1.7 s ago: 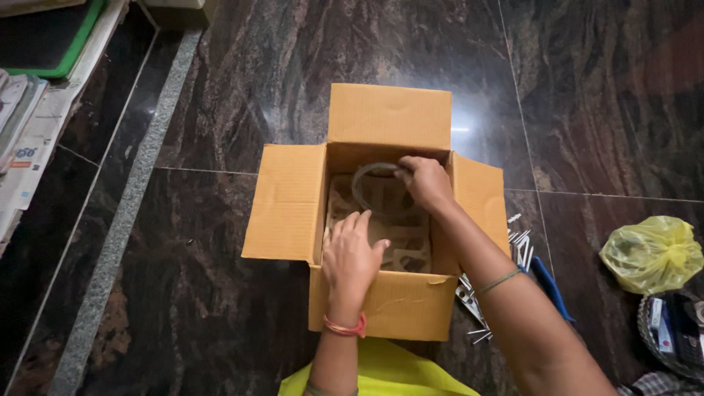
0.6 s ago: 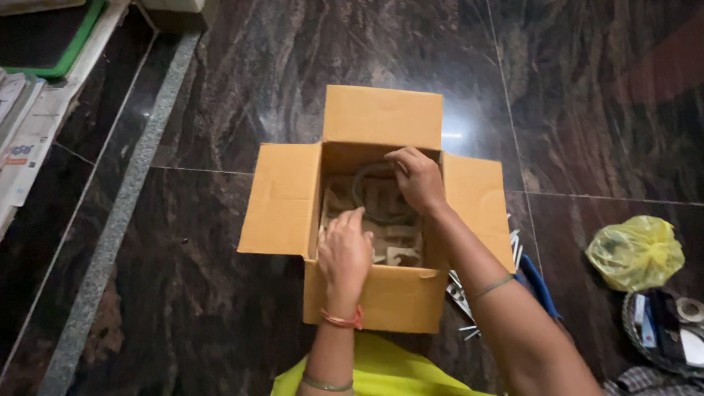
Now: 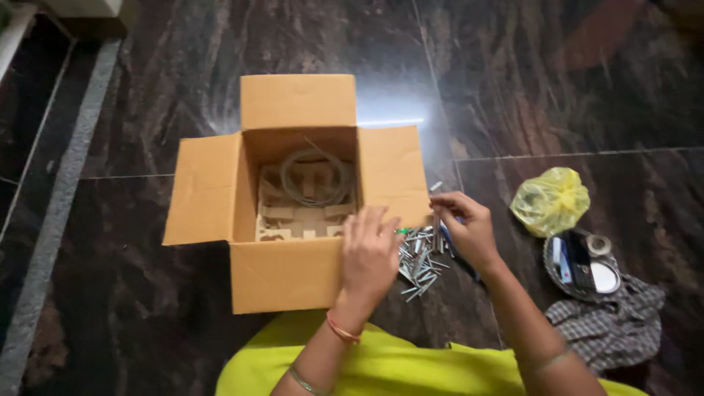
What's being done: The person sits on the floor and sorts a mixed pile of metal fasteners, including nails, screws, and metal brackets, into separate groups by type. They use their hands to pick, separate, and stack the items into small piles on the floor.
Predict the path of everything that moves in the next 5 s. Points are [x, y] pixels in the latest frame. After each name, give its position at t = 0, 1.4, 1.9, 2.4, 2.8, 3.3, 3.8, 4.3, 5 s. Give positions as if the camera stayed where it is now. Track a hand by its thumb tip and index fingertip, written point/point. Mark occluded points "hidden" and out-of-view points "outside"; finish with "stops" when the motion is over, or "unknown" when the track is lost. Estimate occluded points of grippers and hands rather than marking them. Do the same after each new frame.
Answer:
blue-handled pliers: [462, 259] [477, 249] [510, 254] [523, 265] stops
green-handled screwdriver: [405, 231] [405, 231] [405, 231] [405, 231] [405, 231] [424, 223] [453, 231] [450, 240] [452, 239]
pile of nails, screws and brackets: [419, 255] [419, 255] [419, 255] [419, 255] [419, 255] [436, 243] [459, 252] [462, 250] [463, 257]
left hand: [402, 236]/[396, 219] [480, 283]/[472, 254] [483, 282]/[474, 253] [441, 238]/[430, 221] [411, 212]/[398, 214] [436, 223]/[418, 202] [470, 235]/[450, 214] [453, 219]/[431, 199] [456, 256]/[434, 226]
right hand: [438, 205]/[433, 199] [480, 272]/[492, 241] [503, 273]/[524, 257] [491, 254]/[506, 232] [464, 248]/[479, 224] [455, 241]/[471, 214] [471, 247]/[474, 218] [443, 205]/[444, 184] [457, 250]/[453, 226]

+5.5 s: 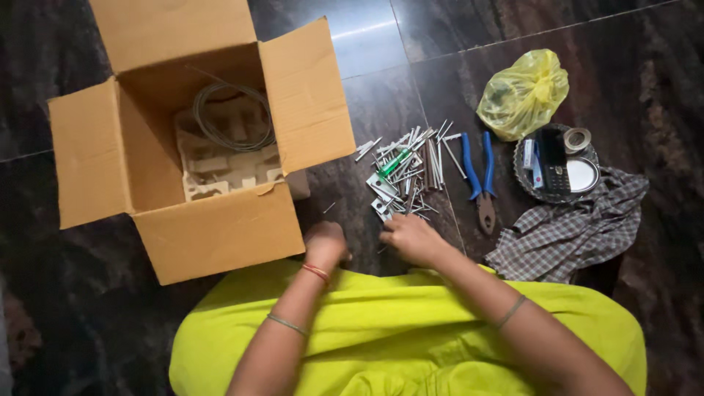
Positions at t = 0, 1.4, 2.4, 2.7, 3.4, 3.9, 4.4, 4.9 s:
green-handled screwdriver: [400, 157] [400, 157] [400, 157] [400, 157] [400, 157] [400, 157] [397, 160] [389, 168]
left hand: [344, 257]/[332, 244] [339, 213]/[332, 201] [384, 216]/[366, 191] [390, 230]/[367, 185] [388, 194]/[359, 170] [391, 173]/[372, 148] [395, 174]/[374, 150] [391, 173]/[377, 159]
right hand: [396, 247]/[386, 240] [428, 226]/[441, 213] [422, 222]/[432, 198] [423, 239]/[430, 208] [431, 190]/[439, 164] [436, 156]/[444, 135] [412, 148]/[420, 133] [412, 168]/[409, 160]

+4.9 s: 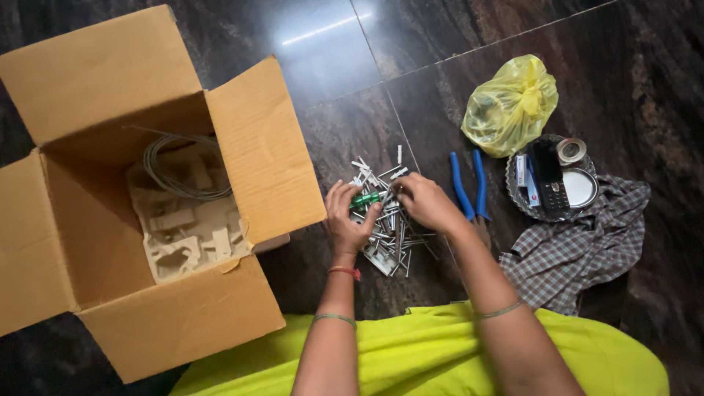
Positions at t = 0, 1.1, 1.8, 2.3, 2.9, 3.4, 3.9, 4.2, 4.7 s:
blue-handled pliers: [474, 206] [471, 194] [474, 191] [464, 177] [454, 147] [466, 132] [459, 142] stops
green-handled screwdriver: [374, 198] [359, 203] [359, 210] stops
left hand: [377, 204]/[360, 190] [365, 201]/[349, 189] [416, 190]/[425, 190] [463, 174]/[460, 178] [465, 162]/[450, 146] [467, 191]/[450, 168] [451, 191]/[443, 174] [431, 206]/[426, 191] [371, 245]/[372, 232]
right hand: [400, 195]/[395, 185] [462, 195]/[485, 176] [461, 217]/[482, 160] [484, 221]/[455, 187] [465, 176]/[465, 163] [480, 167]/[485, 151] [473, 177]/[480, 154] [459, 196]/[469, 170] [436, 214]/[432, 206]

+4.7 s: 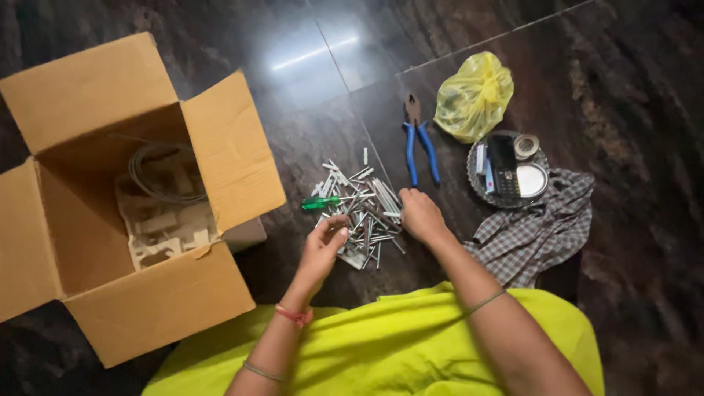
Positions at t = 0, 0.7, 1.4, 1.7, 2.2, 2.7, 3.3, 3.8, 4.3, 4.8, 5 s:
green-handled screwdriver: [329, 201] [329, 201] [329, 201] [342, 195] [336, 200] [374, 199] [407, 169] [416, 161] [417, 159] [412, 166] [412, 166]
left hand: [346, 232]/[347, 221] [348, 221]/[349, 213] [334, 221]/[328, 202] [325, 221]/[326, 200] [328, 218]/[326, 205] [369, 228]/[367, 214] [372, 224]/[374, 205] stops
right hand: [407, 204]/[403, 198] [397, 208]/[393, 198] [407, 203]/[405, 185] [407, 209]/[395, 192] [397, 208]/[393, 195] [370, 213]/[371, 213] [404, 180]/[416, 177] [418, 172]/[427, 173] [418, 170]/[427, 164] [437, 167]/[445, 161] [432, 175]/[439, 168]

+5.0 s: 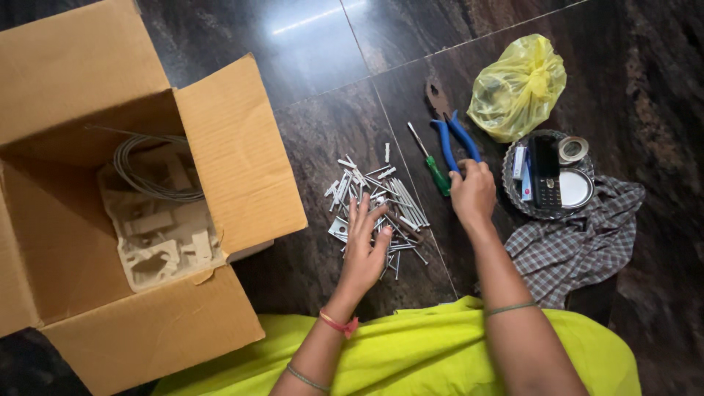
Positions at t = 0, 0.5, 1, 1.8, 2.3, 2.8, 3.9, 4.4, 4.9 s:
green-handled screwdriver: [431, 163] [431, 163] [441, 150] [438, 165] stops
bunch of long rusty nails: [404, 228] [404, 228] [404, 228] [404, 228] [404, 228] hidden [402, 212] [393, 217] [391, 216]
left hand: [388, 228]/[386, 209] [382, 227]/[375, 207] [361, 215]/[349, 197] [346, 237]/[335, 219] [341, 222]/[344, 212] [323, 216]/[343, 206] [342, 221]/[351, 214] stops
right hand: [452, 173]/[461, 166] [454, 167]/[464, 162] [441, 174]/[438, 161] [414, 236]/[413, 214] [419, 216]/[418, 208] [376, 253]/[364, 227] [418, 216]/[414, 196] [391, 238]/[386, 214] [390, 233]/[394, 213]

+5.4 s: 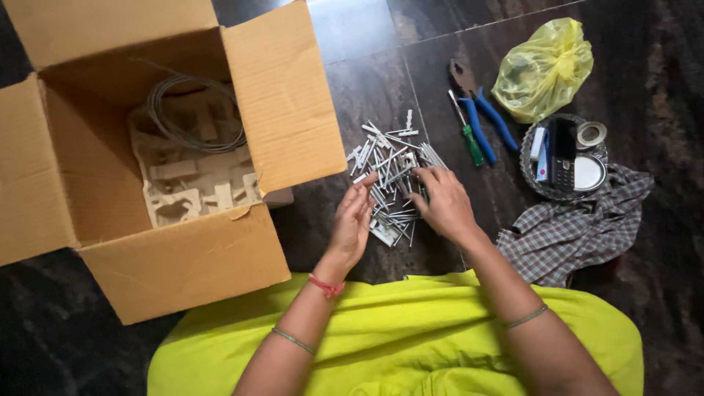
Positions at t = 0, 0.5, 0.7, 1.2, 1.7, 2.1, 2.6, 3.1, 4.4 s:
bunch of long rusty nails: [415, 187] [418, 196] [418, 195] [418, 193] [422, 190] [429, 192] [421, 194] [389, 209] [365, 199]
left hand: [362, 188]/[373, 175] [366, 190]/[380, 181] [366, 190]/[381, 180] [363, 188]/[379, 180] [358, 186]/[375, 179] [358, 186]/[376, 178] [371, 189]/[389, 185] [382, 196]/[387, 187] [364, 183]/[369, 176]
right hand: [412, 199]/[417, 172] [425, 193]/[425, 185] [428, 184]/[429, 173] [423, 190]/[425, 181] [415, 214]/[420, 187] [427, 207]/[424, 194] [439, 210]/[430, 202] [403, 238]/[398, 221] [431, 193]/[439, 191]

